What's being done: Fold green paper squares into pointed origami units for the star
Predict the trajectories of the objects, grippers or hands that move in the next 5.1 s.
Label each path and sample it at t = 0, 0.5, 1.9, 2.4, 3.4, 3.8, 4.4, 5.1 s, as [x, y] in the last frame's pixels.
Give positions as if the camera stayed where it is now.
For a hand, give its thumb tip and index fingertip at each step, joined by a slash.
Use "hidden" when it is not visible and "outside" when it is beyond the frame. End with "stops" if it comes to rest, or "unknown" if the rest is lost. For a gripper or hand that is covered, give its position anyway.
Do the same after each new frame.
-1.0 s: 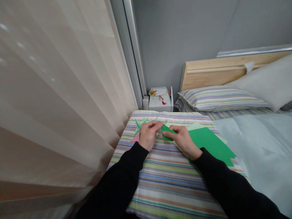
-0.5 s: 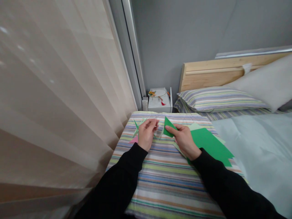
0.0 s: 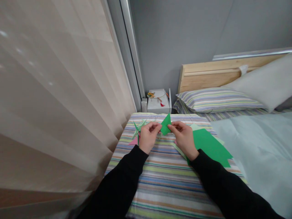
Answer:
folded green origami unit: [166, 125] [163, 124] [164, 127] [165, 128] [160, 130] [161, 131] [165, 129] [166, 128]
left hand: [163, 125]/[161, 127] [165, 127]/[158, 123] [166, 129]/[159, 124] [166, 129]/[161, 126] [159, 123]/[161, 120] [160, 124]/[164, 123] [166, 128]/[165, 123] [166, 129]/[162, 126]
right hand: [168, 125]/[170, 125] [166, 127]/[170, 125] [166, 128]/[169, 126] [165, 129]/[167, 131] [163, 135]/[161, 132] [163, 134]/[162, 134] [167, 127]/[169, 131] [166, 128]/[168, 129]

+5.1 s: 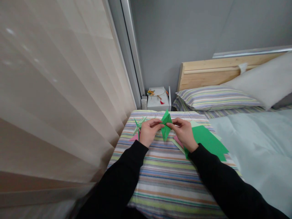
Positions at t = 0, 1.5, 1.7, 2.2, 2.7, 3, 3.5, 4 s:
right hand: [166, 124]/[168, 126] [168, 122]/[170, 124] [166, 124]/[168, 125] [167, 123]/[167, 127] [164, 126]/[164, 126] [163, 126]/[162, 125] [163, 126]/[162, 125] [164, 126]/[166, 128]

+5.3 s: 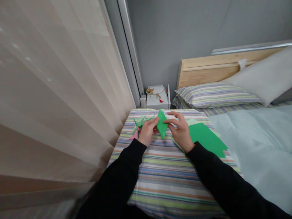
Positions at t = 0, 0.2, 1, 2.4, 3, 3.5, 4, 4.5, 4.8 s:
left hand: [161, 118]/[162, 124] [163, 120]/[161, 123] [165, 122]/[162, 119] [164, 121]/[163, 122] [163, 120]/[162, 120] [169, 128]/[165, 120] [163, 122]/[162, 119] stops
right hand: [169, 122]/[164, 124] [169, 120]/[166, 118] [167, 119]/[166, 122] [164, 125]/[165, 126] [168, 125]/[165, 128] [164, 122]/[167, 128] [165, 123]/[165, 125] [164, 124]/[169, 121] [163, 125]/[166, 124]

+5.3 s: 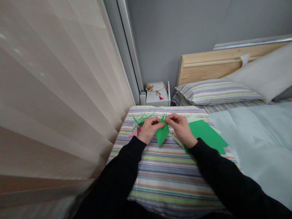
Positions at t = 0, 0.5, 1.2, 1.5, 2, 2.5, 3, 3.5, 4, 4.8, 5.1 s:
folded green origami unit: [162, 130] [163, 133] [162, 122] [169, 119] [169, 119] [167, 117] [164, 114] [167, 119] [166, 126] [162, 126] [164, 123]
left hand: [167, 123]/[162, 126] [170, 126]/[162, 130] [161, 117]/[157, 119] [168, 122]/[162, 125] [170, 125]/[164, 128] [169, 123]/[165, 125] [165, 119]/[164, 121] [165, 123]/[162, 125] [165, 121]/[161, 124] [165, 119]/[162, 123] [163, 117]/[159, 124]
right hand: [164, 120]/[166, 121] [165, 118]/[167, 119] [162, 121]/[168, 125] [170, 114]/[173, 115] [165, 119]/[170, 114] [170, 114]/[171, 113] [165, 116]/[168, 121] [168, 116]/[169, 111] [163, 121]/[165, 124] [162, 122]/[165, 125] [164, 118]/[168, 122]

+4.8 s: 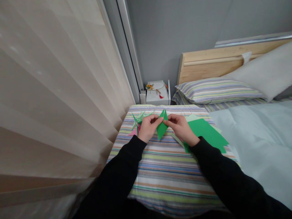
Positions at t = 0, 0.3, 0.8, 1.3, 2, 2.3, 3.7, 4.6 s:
folded green origami unit: [162, 125] [164, 122] [162, 117] [161, 117] [162, 117] [161, 116] [164, 119] [163, 119]
left hand: [165, 118]/[162, 122] [163, 116]/[159, 123] [161, 115]/[157, 115] [163, 118]/[157, 110] [161, 116]/[161, 116] [161, 115]/[156, 111] [162, 120]/[160, 118] [164, 118]/[160, 113]
right hand: [162, 121]/[165, 124] [164, 117]/[168, 121] [165, 115]/[166, 118] [165, 116]/[167, 116] [165, 118]/[171, 115] [164, 118]/[168, 115] [166, 119]/[169, 117] [166, 116]/[168, 116]

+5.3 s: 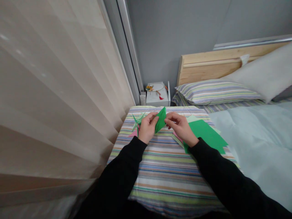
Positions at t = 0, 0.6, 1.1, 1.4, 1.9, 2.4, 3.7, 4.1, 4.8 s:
folded green origami unit: [161, 120] [161, 118] [161, 118] [161, 123] [161, 116] [160, 115] [162, 116] [165, 117] [165, 115]
left hand: [162, 117]/[161, 115] [161, 117]/[158, 114] [161, 116]/[157, 114] [157, 113]/[160, 116] [165, 119]/[164, 117] [165, 119]/[164, 117] [161, 117]/[155, 111] [165, 120]/[162, 119] [165, 119]/[159, 113]
right hand: [164, 120]/[166, 123] [165, 119]/[165, 119] [164, 121]/[168, 110] [165, 120]/[167, 117] [164, 120]/[166, 121] [163, 121]/[165, 121] [167, 119]/[168, 114] [170, 114]/[175, 111] [169, 117]/[169, 115]

